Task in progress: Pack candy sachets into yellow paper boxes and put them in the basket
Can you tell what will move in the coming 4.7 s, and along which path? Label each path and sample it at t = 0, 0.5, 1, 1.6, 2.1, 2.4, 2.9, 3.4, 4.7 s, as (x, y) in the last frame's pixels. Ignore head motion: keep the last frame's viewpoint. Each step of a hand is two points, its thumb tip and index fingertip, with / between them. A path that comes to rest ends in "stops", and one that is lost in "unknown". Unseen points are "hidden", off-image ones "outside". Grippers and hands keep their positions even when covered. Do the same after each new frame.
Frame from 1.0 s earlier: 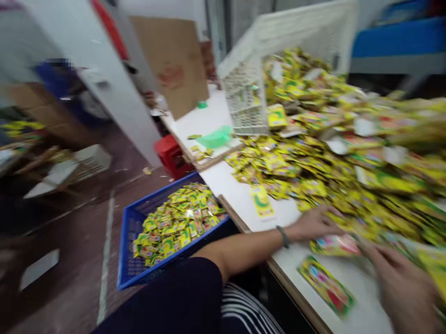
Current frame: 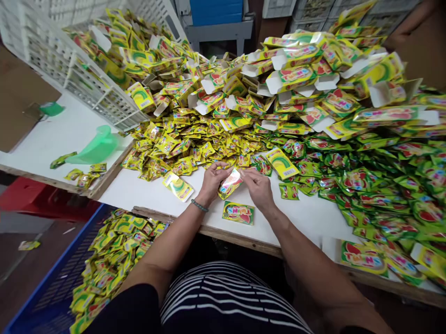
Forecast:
yellow paper candy box: (231, 184) (238, 219) stops
yellow paper candy box: (282, 163) (282, 163) (282, 163) (282, 163) (282, 163) (273, 150) (249, 174) (239, 191) (242, 184)
green candy sachet: (288, 191) (275, 190) (265, 185) (251, 177) (263, 168) (313, 153) (291, 158) (255, 173) (261, 171)
yellow candy sachet: hidden (240, 174) (241, 182) (241, 177) (252, 169) (301, 146) (280, 153) (247, 173) (254, 171)
left hand: (235, 172)/(228, 168) (238, 174)/(234, 168) (239, 180)/(234, 173) (245, 173)/(237, 172) (255, 165)/(247, 164) (284, 159)/(268, 145) (257, 171)/(248, 163) (252, 187)/(246, 177) (247, 184)/(245, 179)
right hand: (242, 172)/(236, 176) (266, 190)/(275, 184) unknown

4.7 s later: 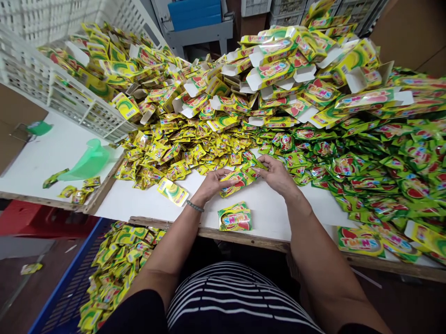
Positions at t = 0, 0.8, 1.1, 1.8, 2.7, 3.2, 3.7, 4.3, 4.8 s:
yellow paper candy box: (233, 184) (231, 181) (229, 181) (230, 175) (230, 185) (228, 185) (224, 185) (234, 197) (234, 197)
green candy sachet: (251, 169) (239, 167) hidden hidden hidden hidden hidden hidden hidden
green candy sachet: hidden hidden hidden hidden hidden hidden (264, 169) (261, 167) (256, 158)
left hand: (239, 183)/(237, 178) (236, 175)/(233, 168) (236, 176)/(232, 167) (231, 168)/(227, 158) (235, 174)/(226, 166) (231, 173)/(230, 168) (228, 170)/(224, 166) (237, 183)/(238, 183) (231, 162)/(231, 160)
right hand: (252, 167)/(257, 166) (241, 168)/(240, 171) (237, 168)/(235, 179) (236, 166)/(234, 165) (235, 173)/(234, 171) (239, 176)/(236, 173) (228, 176)/(224, 168) (257, 172)/(262, 163) (254, 156)/(256, 154)

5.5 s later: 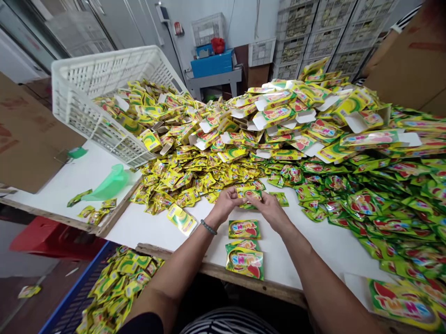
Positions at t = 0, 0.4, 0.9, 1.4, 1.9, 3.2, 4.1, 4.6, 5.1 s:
yellow paper candy box: (231, 154) (234, 152) (239, 191) (234, 191) (243, 207) (243, 212) (242, 207) (244, 211) (241, 211)
green candy sachet: (252, 196) (261, 191) (260, 192) (253, 194) (258, 196) (250, 194) hidden hidden hidden
yellow candy sachet: (242, 194) (251, 188) (250, 192) (245, 194) (248, 195) hidden hidden hidden hidden
left hand: (251, 199)/(243, 198) (230, 162)/(232, 158) (239, 182)/(234, 173) (241, 189)/(235, 184) (251, 206)/(249, 201) (252, 203)/(250, 195) (247, 198)/(239, 190) (247, 200)/(243, 194) (246, 199)/(244, 194)
right hand: (248, 194)/(248, 191) (256, 187)/(258, 188) (254, 192)/(252, 185) (249, 192)/(250, 189) (254, 192)/(256, 191) (252, 192)/(252, 194) (248, 197)/(247, 189) (249, 198)/(250, 196) (252, 203)/(248, 203)

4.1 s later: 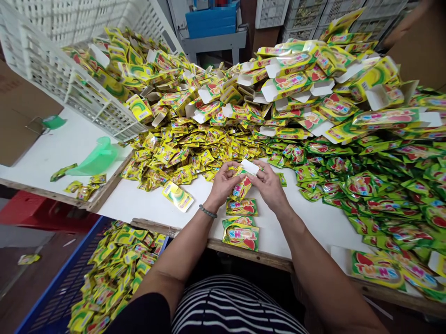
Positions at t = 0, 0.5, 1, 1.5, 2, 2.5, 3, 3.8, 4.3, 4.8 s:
yellow paper candy box: (240, 237) (240, 237) (240, 237) (240, 237) (242, 239) (220, 254) hidden hidden hidden hidden
yellow paper candy box: (238, 223) (238, 223) (238, 223) (238, 223) (239, 227) (206, 241) hidden hidden hidden hidden
yellow paper candy box: (241, 208) (241, 208) (241, 208) (241, 208) (250, 214) (158, 247) hidden hidden hidden hidden
yellow paper candy box: (241, 185) (243, 189) (240, 188) (245, 194) (250, 205) (162, 231) hidden hidden hidden hidden
yellow paper candy box: (178, 196) (178, 196) (178, 196) (178, 196) (178, 196) (178, 196) (178, 196) (206, 191) (232, 183) (233, 189)
green candy sachet: hidden hidden hidden hidden (253, 183) (253, 183) (253, 183) (248, 181) (257, 176) (256, 173)
left hand: (247, 176)/(238, 167) (247, 178)/(242, 172) (246, 177)/(243, 173) (254, 183)/(245, 174) (247, 214)/(241, 203) (172, 250)/(161, 228) (77, 291)/(60, 285) (205, 207)/(209, 189) (237, 183)/(236, 179) (239, 190)/(237, 179)
right hand: (247, 175)/(246, 167) (249, 176)/(249, 175) (251, 181)/(247, 181) (260, 170)/(253, 171) (247, 232)/(260, 221) (220, 235)/(236, 221) (155, 253)/(164, 242) (248, 185)/(251, 178) (251, 176)/(255, 174) (252, 174)/(254, 167)

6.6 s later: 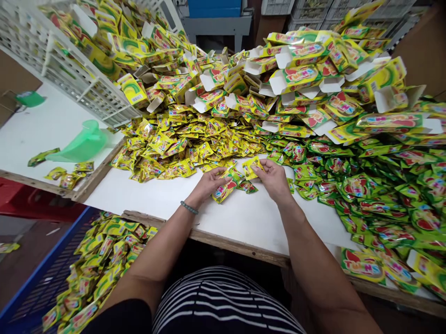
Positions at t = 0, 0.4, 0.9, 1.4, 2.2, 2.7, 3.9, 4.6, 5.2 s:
yellow paper candy box: (226, 186) (225, 193) (226, 190) (229, 189) (227, 189) (228, 191) (230, 226) stops
yellow candy sachet: (252, 168) (242, 179) (239, 176) hidden hidden hidden hidden hidden hidden
green candy sachet: hidden hidden hidden (269, 181) (269, 181) (269, 181) (252, 180) (253, 177) (246, 180)
left hand: (234, 179)/(229, 171) (236, 186)/(234, 177) (236, 185)/(236, 175) (239, 184)/(236, 173) (234, 179)/(224, 170) (235, 179)/(228, 171) (233, 163)/(234, 167) (242, 175)/(236, 176) (243, 175)/(236, 180)
right hand: (249, 168)/(248, 166) (240, 177)/(240, 174) (238, 175)/(242, 178) (237, 173)/(231, 174) (234, 175)/(231, 177) (236, 176)/(235, 175) (245, 177)/(250, 177) (247, 176)/(249, 174) (240, 184)/(244, 170)

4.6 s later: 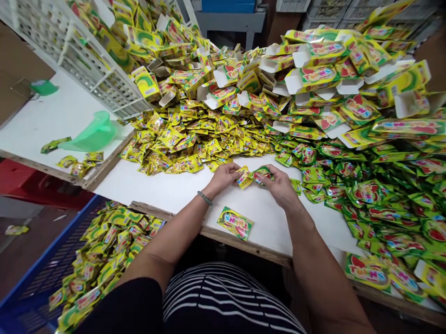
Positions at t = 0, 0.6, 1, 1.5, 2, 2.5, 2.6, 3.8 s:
yellow paper candy box: hidden hidden hidden hidden (267, 93) (248, 164) (244, 168) (246, 177)
green candy sachet: (261, 175) (254, 178) (258, 174) (264, 168) (281, 163) (283, 162) (274, 160) (274, 167)
yellow candy sachet: (243, 177) (242, 182) (240, 175) (251, 177) (260, 170) (266, 166) (266, 153) (262, 169)
left hand: (249, 172)/(243, 174) (251, 173)/(243, 177) (247, 166)/(241, 172) (258, 167)/(252, 168) (267, 109)/(271, 107) (247, 172)/(244, 156) (244, 176)/(243, 161) (252, 177)/(250, 175)
right hand: (255, 174)/(256, 172) (247, 181)/(251, 168) (251, 174)/(256, 176) (255, 166)/(253, 166) (264, 160)/(263, 165) (270, 160)/(269, 155) (262, 164)/(262, 159) (265, 165)/(265, 161)

